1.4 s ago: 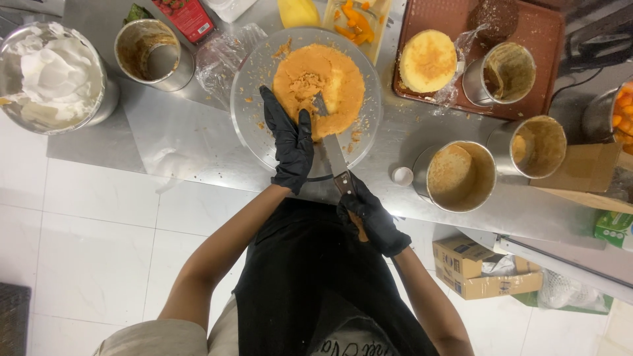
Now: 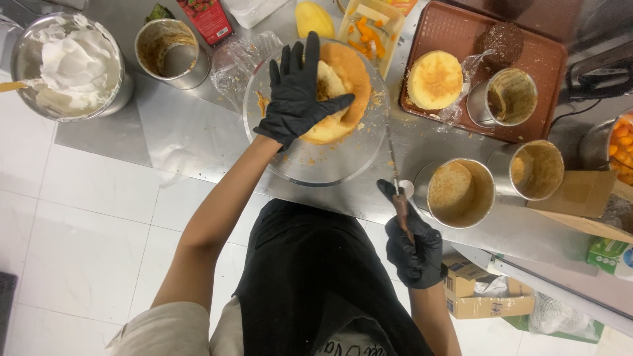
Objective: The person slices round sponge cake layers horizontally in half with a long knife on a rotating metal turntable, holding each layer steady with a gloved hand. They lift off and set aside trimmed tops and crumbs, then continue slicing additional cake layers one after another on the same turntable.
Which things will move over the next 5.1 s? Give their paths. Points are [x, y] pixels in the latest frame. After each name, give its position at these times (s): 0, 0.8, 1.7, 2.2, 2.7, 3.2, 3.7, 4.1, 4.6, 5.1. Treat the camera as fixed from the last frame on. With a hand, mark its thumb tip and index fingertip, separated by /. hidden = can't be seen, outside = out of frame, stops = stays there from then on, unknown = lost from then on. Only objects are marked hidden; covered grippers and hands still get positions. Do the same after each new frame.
long knife with wooden handle: [396, 178] [393, 156] [387, 165] [398, 170] [396, 185] [391, 196] [388, 212] [390, 220] [397, 215] [351, 182]
browned cake top trimming: [344, 84] [340, 113] [334, 91] [344, 79] [311, 93] [356, 130] [361, 173] [355, 169] [333, 167] [256, 155]
small pale sponge cake scrap: hidden hidden [386, 111] [386, 111] [386, 111] [386, 111] [402, 141] [389, 153] [364, 155] [236, 150]
round sponge cake layer: [318, 104] [322, 91] [322, 96] [324, 99] [326, 104] stops
left hand: [347, 98]/[308, 35] [341, 95]/[344, 83] [342, 95]/[333, 87] [354, 83]/[347, 65] [317, 108]/[309, 85] [349, 135]/[354, 124] [362, 172]/[363, 146] [347, 170]/[350, 142] [342, 169]/[343, 145] [257, 143]/[259, 125]
right hand: [414, 220]/[392, 199] [391, 206]/[392, 183] [387, 204]/[395, 176] [402, 216]/[405, 186] [404, 229]/[406, 198] [397, 244]/[397, 211] [396, 254]/[392, 224] [402, 259]/[396, 232] [419, 262]/[411, 232] [384, 228]/[373, 195]

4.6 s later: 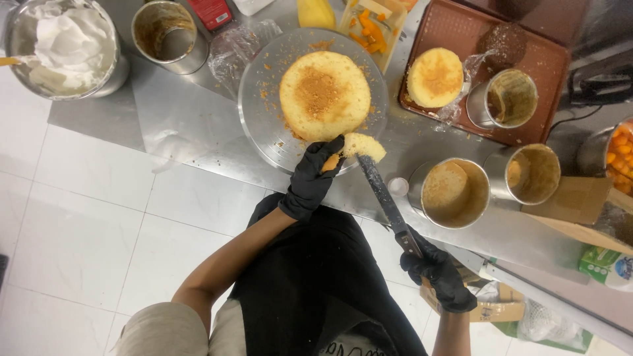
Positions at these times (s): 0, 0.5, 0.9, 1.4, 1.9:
long knife with wooden handle: [392, 215] [348, 179] [333, 168] [343, 175] [365, 165]
browned cake top trimming: [330, 162] [253, 146] [252, 135] [242, 124] [185, 196]
small pale sponge cake scrap: [363, 146] [234, 134] [218, 127] [215, 107] [157, 194]
left hand: [340, 165]/[341, 141] [255, 133]/[258, 116] [243, 114]/[256, 104] [229, 102]/[236, 93] [175, 184]/[188, 172]
right hand: [411, 262]/[405, 232] [379, 226]/[369, 193] [363, 215]/[358, 192] [374, 224]/[369, 195] [388, 217]/[381, 186]

